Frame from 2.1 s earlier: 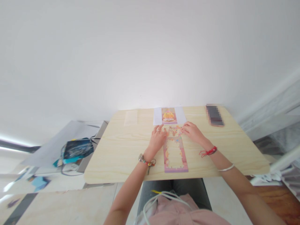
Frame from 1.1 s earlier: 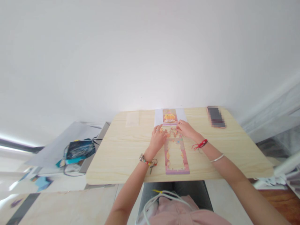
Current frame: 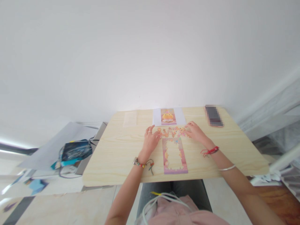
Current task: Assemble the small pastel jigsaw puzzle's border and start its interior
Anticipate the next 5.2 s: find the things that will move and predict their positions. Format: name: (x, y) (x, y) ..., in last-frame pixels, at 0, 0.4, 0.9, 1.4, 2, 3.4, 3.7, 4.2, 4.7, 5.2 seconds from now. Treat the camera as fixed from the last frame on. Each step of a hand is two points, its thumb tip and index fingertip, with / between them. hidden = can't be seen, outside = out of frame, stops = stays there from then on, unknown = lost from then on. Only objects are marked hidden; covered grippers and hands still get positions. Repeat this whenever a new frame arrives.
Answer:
small pastel puzzle piece: hidden hidden hidden hidden hidden (168, 135) (178, 137) (176, 141) (174, 144) hidden
left hand: (158, 136)/(160, 134) (152, 137)/(153, 134) (156, 136)/(157, 133) (157, 134)/(158, 133) (158, 133)/(157, 133) (167, 137)/(169, 135) (176, 140)/(177, 137) (175, 142)/(175, 144) (173, 147)/(174, 144) (166, 136)/(167, 135)
right hand: (186, 132)/(184, 130) (188, 133)/(188, 134) (170, 135)/(169, 136) (170, 130)/(170, 132) (168, 134)/(169, 136) (177, 133)/(177, 133) (179, 139)/(179, 138) (178, 143)/(177, 142) (177, 148)/(175, 146) (185, 134)/(184, 133)

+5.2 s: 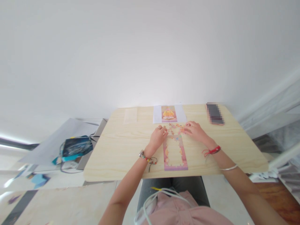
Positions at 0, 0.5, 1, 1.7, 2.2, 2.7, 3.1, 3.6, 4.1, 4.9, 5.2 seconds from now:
left hand: (166, 133)/(167, 132) (166, 132)/(166, 131) (164, 132)/(165, 132) (165, 132)/(166, 132) (157, 133)/(159, 133) (161, 132)/(162, 131) (172, 132)/(173, 129) (178, 129)/(178, 129) (176, 132)/(175, 131) (172, 131)/(171, 131) (170, 138)/(169, 137)
right hand: (185, 131)/(184, 131) (174, 127)/(174, 127) (182, 127)/(181, 129) (193, 129)/(190, 128) (182, 131)/(182, 131) (190, 128)/(190, 129) (189, 129)/(189, 130) (190, 126)/(189, 128) (179, 132)/(178, 130) (181, 130)/(180, 128) (177, 134)/(175, 132)

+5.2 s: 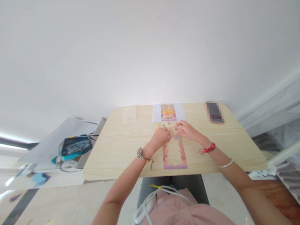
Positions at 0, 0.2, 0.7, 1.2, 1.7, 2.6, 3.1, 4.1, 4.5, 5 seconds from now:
small pastel puzzle piece: hidden hidden hidden hidden hidden hidden (189, 128) (174, 136) (180, 134) (187, 127)
left hand: (170, 137)/(169, 136) (171, 140)/(170, 139) (171, 138)/(170, 138) (170, 138)/(169, 139) (170, 138)/(169, 139) (158, 139)/(159, 136) (160, 138)/(162, 136) (171, 139)/(171, 136) (170, 139)/(171, 136) (159, 136)/(160, 134)
right hand: (177, 133)/(174, 131) (175, 139)/(174, 138) (173, 139)/(173, 139) (172, 138)/(171, 140) (172, 138)/(172, 140) (192, 131)/(190, 130) (190, 129)/(190, 130) (175, 138)/(173, 137) (182, 136)/(180, 135) (190, 128)/(189, 128)

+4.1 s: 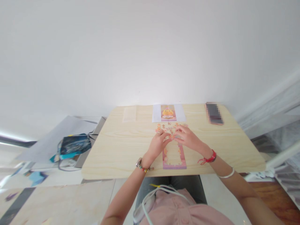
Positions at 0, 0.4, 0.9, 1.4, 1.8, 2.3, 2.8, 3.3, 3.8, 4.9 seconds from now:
small pastel puzzle piece: (174, 136) (179, 135) (187, 128) hidden hidden hidden hidden hidden hidden hidden
left hand: (171, 140)/(171, 136) (170, 140)/(170, 137) (159, 137)/(160, 134) (158, 137)/(160, 134) (156, 136)/(157, 133) (151, 135)/(152, 134) (151, 135)/(152, 133) (152, 134)/(153, 132) (154, 137)/(154, 134) (159, 134)/(160, 132)
right hand: (175, 138)/(173, 137) (181, 136)/(180, 135) (190, 129)/(189, 129) (184, 128)/(184, 129) (188, 125)/(185, 125) (188, 127)/(188, 127) (186, 127)/(185, 128) (193, 132)/(192, 132) (191, 135)/(190, 136) (181, 129)/(181, 130)

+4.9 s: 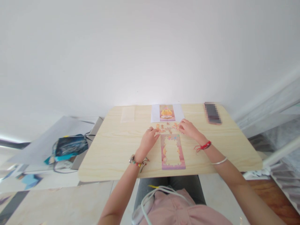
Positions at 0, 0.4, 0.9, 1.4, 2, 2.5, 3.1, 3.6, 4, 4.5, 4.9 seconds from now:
small pink-orange puzzle piece: hidden hidden hidden hidden hidden (158, 129) (153, 127) (151, 131) stops
left hand: (158, 135)/(159, 132) (165, 131)/(167, 130) (171, 130)/(172, 129) (152, 136)/(154, 133) (152, 137)/(153, 135) (156, 130)/(156, 129) (153, 127)/(152, 130) (151, 131)/(149, 135) (151, 130)/(151, 132) stops
right hand: (180, 129)/(180, 130) (185, 125)/(184, 127) (189, 124)/(188, 126) (184, 130)/(183, 131) (176, 129)/(175, 131) (178, 127)/(177, 128) (182, 130)/(181, 131) (190, 131)/(188, 131) (186, 132)/(184, 132) (186, 127)/(183, 128) (188, 127)/(186, 127)

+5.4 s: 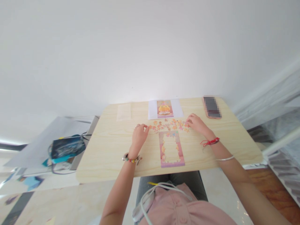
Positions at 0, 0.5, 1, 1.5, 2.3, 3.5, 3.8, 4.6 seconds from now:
left hand: (148, 127)/(148, 128) (154, 131)/(154, 131) (148, 135)/(148, 131) (148, 132)/(149, 128) (153, 122)/(160, 118) (149, 119)/(148, 118) (151, 120)/(155, 119) (149, 122)/(148, 121)
right hand: (187, 123)/(188, 125) (177, 125)/(176, 126) (189, 124)/(187, 121) (184, 125)/(182, 124) (174, 118)/(170, 118) (158, 116)/(158, 119) (158, 115)/(159, 118) (158, 118)/(159, 120)

